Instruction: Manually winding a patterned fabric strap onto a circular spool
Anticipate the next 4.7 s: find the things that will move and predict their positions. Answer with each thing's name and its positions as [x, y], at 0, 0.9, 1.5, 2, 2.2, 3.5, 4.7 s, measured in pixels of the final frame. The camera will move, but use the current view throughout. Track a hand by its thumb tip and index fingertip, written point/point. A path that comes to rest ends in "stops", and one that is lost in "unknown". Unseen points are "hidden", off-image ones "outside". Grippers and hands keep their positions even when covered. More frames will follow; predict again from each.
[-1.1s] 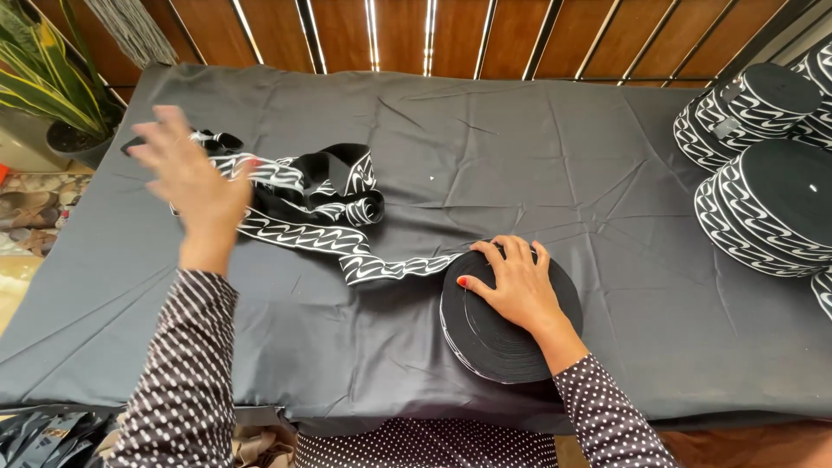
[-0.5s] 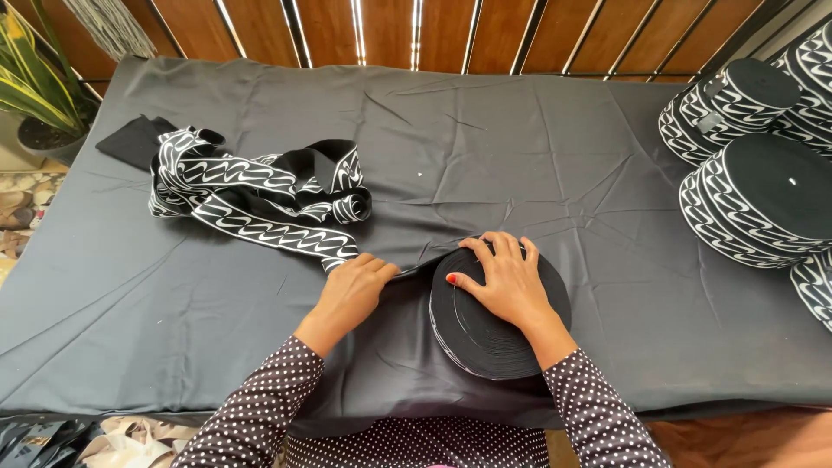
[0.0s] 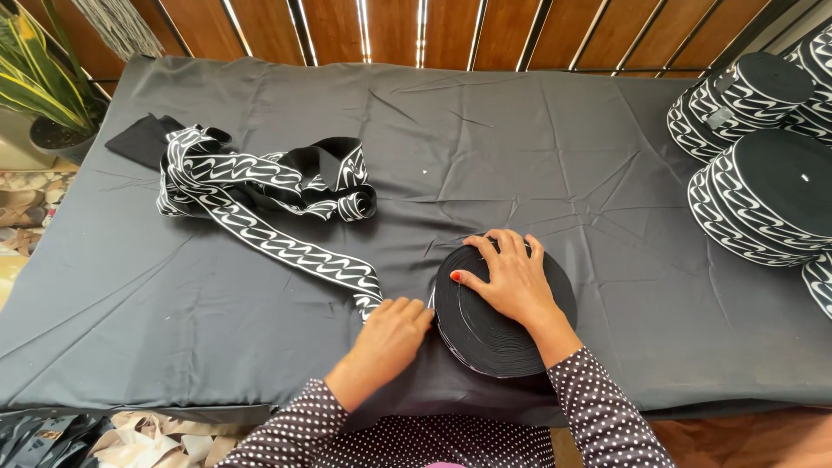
loose black-and-white patterned strap: [254, 218] [252, 220] [249, 217] [234, 215] [239, 205] stops
left hand: [431, 326]/[424, 322] [445, 333]/[432, 296] [398, 310]/[413, 302] [313, 323]/[328, 311] [235, 295]/[253, 291] [444, 349]/[432, 320] [407, 303]/[411, 295]
right hand: [456, 272]/[468, 243] [463, 280]/[461, 237] [444, 303]/[443, 257] [446, 294]/[449, 252] [446, 294]/[450, 254] [446, 296]/[448, 249] [473, 274]/[494, 234]

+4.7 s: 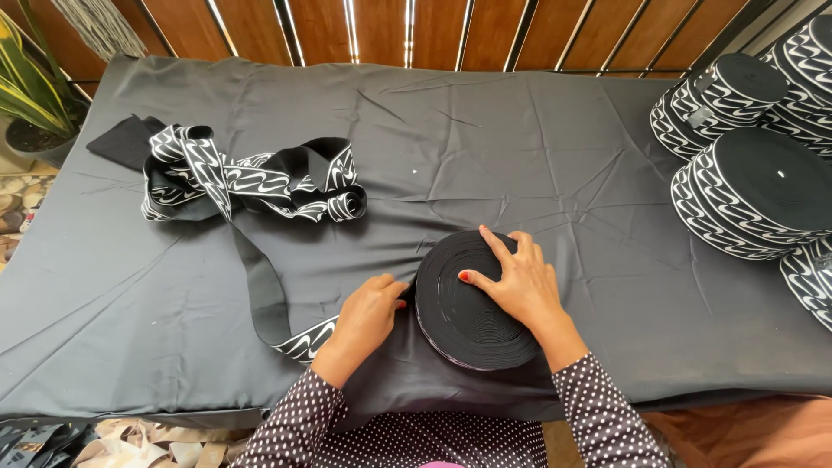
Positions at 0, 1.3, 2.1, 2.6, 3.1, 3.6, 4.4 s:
loose black-and-white patterned strap: [231, 208] [231, 202] [231, 202] [228, 204] [231, 205] [218, 213] [229, 235]
left hand: [398, 303]/[402, 295] [441, 361]/[408, 320] [425, 345]/[407, 315] [401, 312]/[407, 285] [369, 317]/[389, 287] [130, 362]/[147, 298] [387, 305]/[389, 277]
right hand: [463, 272]/[483, 232] [446, 292]/[447, 243] [453, 284]/[449, 240] [462, 273]/[488, 233] [419, 290]/[415, 264] stops

